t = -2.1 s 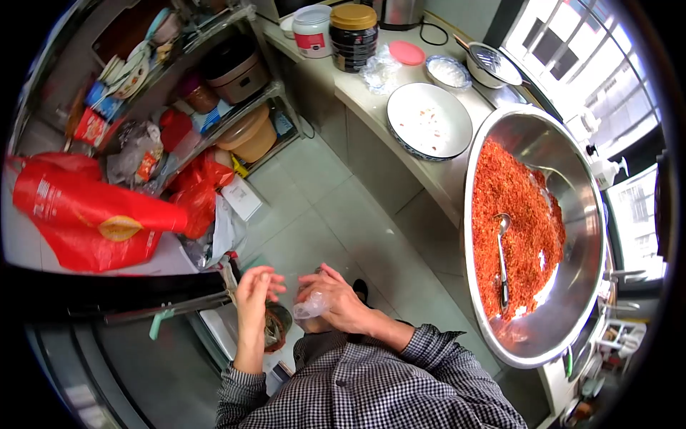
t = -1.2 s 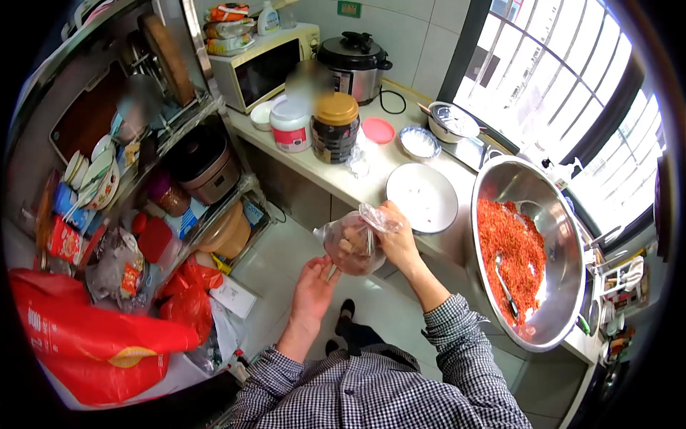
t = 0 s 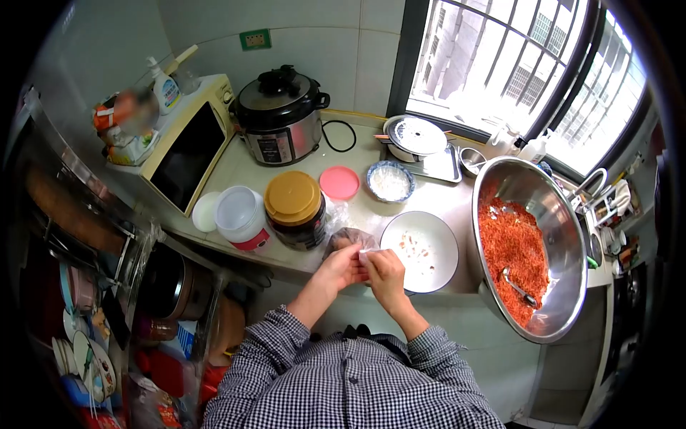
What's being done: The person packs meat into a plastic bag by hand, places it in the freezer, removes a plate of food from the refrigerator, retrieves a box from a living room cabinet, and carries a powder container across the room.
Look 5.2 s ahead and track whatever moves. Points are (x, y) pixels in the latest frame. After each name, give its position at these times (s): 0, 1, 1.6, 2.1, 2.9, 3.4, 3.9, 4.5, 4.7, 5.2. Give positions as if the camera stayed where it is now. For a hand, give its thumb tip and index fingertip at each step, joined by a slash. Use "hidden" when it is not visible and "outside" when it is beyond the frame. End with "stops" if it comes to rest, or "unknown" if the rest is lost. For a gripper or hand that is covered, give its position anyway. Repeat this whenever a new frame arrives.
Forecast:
clear plastic bag of meat: (349, 246) (350, 245) (355, 253) (355, 255) (350, 252) (353, 257) (349, 249) (351, 269) (350, 285) (330, 264)
left hand: (357, 243)/(371, 250) (347, 245)/(344, 248) (353, 258)/(350, 258) (347, 241)/(347, 237) (360, 248)/(383, 258) (358, 260)/(361, 271) (355, 261)/(354, 261) (313, 239)/(321, 245) (326, 248)/(352, 256) (308, 282)/(299, 266)
right hand: (366, 261)/(368, 258) (355, 241)/(356, 242) (377, 264)/(377, 247) (352, 251)/(352, 249) (368, 285)/(366, 277) (379, 277)/(365, 250) (350, 265)/(336, 252) (351, 254)/(346, 246) (352, 258)/(344, 252) (358, 247)/(353, 235)

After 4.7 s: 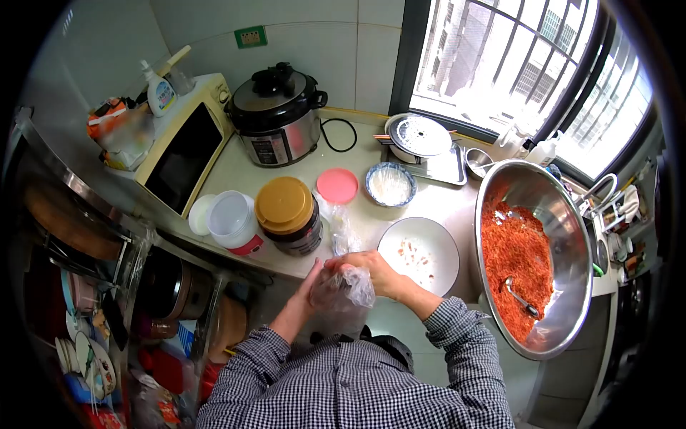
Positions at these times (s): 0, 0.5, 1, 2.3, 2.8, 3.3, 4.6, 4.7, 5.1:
clear plastic bag of meat: (341, 297) (321, 274) (331, 283) (352, 262) (346, 263) (343, 276) (336, 262) stops
left hand: (319, 257)/(346, 264) (299, 291)/(290, 275) (298, 286)/(326, 288) (362, 270)/(361, 276) (337, 268)/(334, 271) (330, 266)/(331, 261) stops
right hand: (340, 273)/(333, 266) (351, 257)/(346, 245) (338, 273)/(332, 264) (360, 282)/(360, 280) (347, 274)/(346, 273) (336, 259)/(338, 259) (342, 267)/(343, 242) (342, 268)/(343, 244) (347, 267)/(345, 239)

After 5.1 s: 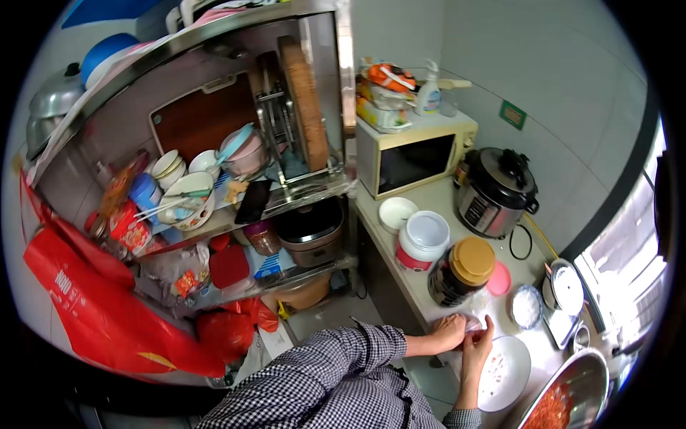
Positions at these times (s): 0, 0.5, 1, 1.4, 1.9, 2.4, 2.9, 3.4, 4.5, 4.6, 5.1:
clear plastic bag of meat: (463, 328) (465, 329) (465, 332) (463, 328) (467, 329) (470, 327) (476, 327) (475, 344) hidden hidden hidden
left hand: (463, 327)/(459, 325) (464, 327)/(460, 331) (467, 334)/(468, 334) (466, 339)/(461, 338) (466, 342)/(466, 341) (468, 339)/(468, 336) (472, 341)/(477, 332) (462, 345)/(465, 345) unknown
right hand: (470, 337)/(488, 317) (467, 335)/(485, 313) (469, 340)/(468, 340) (467, 345)/(469, 342) (470, 344)/(472, 341) (474, 341)/(477, 340) (473, 340)/(478, 336) (465, 354)/(472, 354) unknown

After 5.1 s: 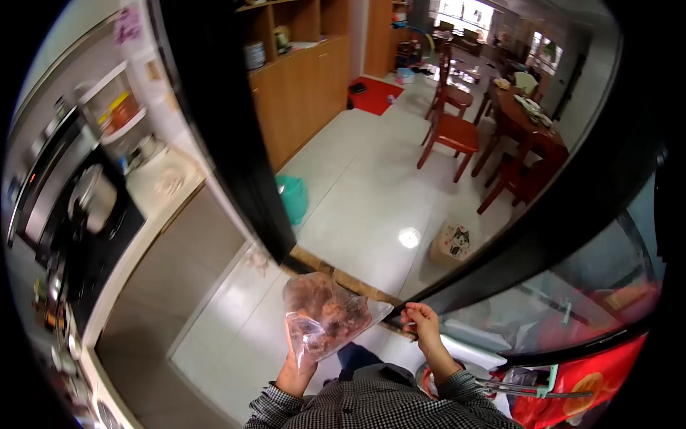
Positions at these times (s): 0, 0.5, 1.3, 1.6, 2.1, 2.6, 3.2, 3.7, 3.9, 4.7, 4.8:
clear plastic bag of meat: (325, 315) (330, 141) (379, 48) (382, 51) (401, 39) (414, 33) (422, 30) (434, 28) (434, 27) (444, 27) (443, 29)
left hand: (292, 303)/(313, 295) (326, 128)/(335, 136) (386, 47)/(382, 50) (390, 55)/(387, 51) (396, 37)/(401, 41) (410, 30)/(413, 34) (418, 27)/(423, 31) (431, 25)/(433, 28) (431, 25)/(434, 26) (441, 26)/(444, 27) (440, 27)/(442, 28)
right hand: (410, 310)/(407, 305) (385, 178)/(384, 177) (422, 97)/(424, 99) (399, 56)/(398, 56) (405, 36)/(406, 37) (415, 32)/(416, 31) (439, 36)/(439, 37) (455, 43)/(455, 44) (448, 38)/(449, 38) (461, 42)/(462, 43) (458, 39)/(458, 39)

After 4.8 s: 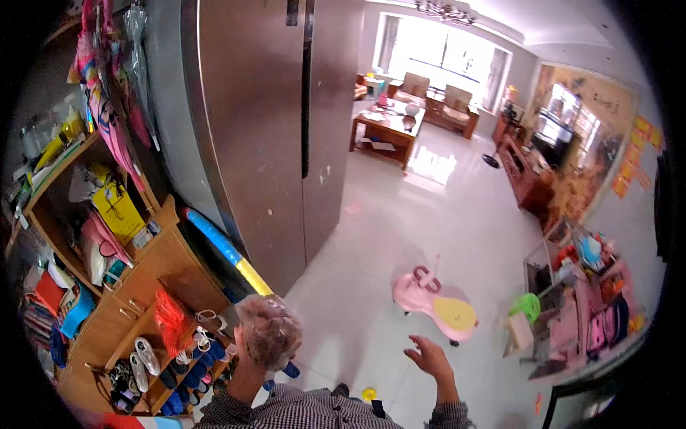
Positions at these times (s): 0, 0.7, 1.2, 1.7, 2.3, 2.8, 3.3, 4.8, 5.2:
clear plastic bag of meat: (268, 330) (298, 208) (338, 205) (373, 215) (346, 176) (333, 180) (306, 196) (233, 152) hidden
steel freezer door: (259, 139) (259, 139) (241, 134) (223, 149) (219, 228) stops
left hand: (239, 315)/(268, 310) (277, 207)/(284, 209) (328, 211)/(324, 210) (353, 219)/(354, 217) (350, 173)/(341, 177) (337, 169)/(322, 175) (307, 195)/(299, 203) (237, 150)/(228, 157) (232, 152)/(226, 157)
right hand: (406, 352)/(413, 337) (319, 167)/(315, 161) (306, 141)/(310, 138) (362, 171)/(357, 169) (353, 166)/(336, 170) (338, 172)/(329, 179) (287, 171)/(280, 172) (277, 176)/(272, 173) (296, 190)/(290, 189)

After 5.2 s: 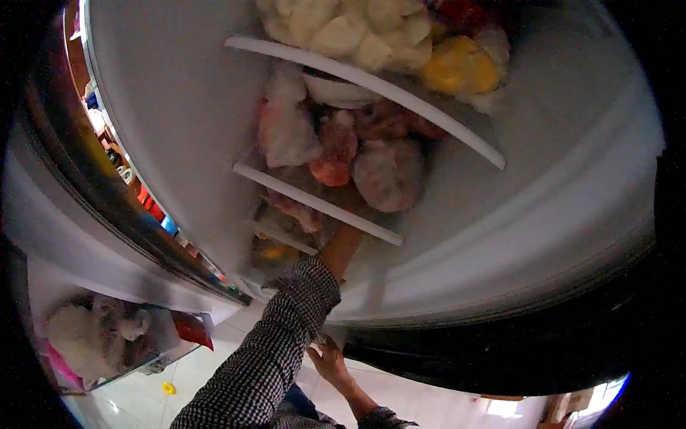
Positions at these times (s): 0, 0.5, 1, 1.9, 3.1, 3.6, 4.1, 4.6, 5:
left hand: (344, 197)/(335, 188) (288, 290)/(287, 281) (118, 371)/(117, 367) unknown
right hand: (307, 349)/(310, 336) (294, 315)/(304, 297) (258, 360)/(259, 347) (260, 414)/(274, 395) (319, 107)/(394, 81) (289, 76)/(422, 26) unknown

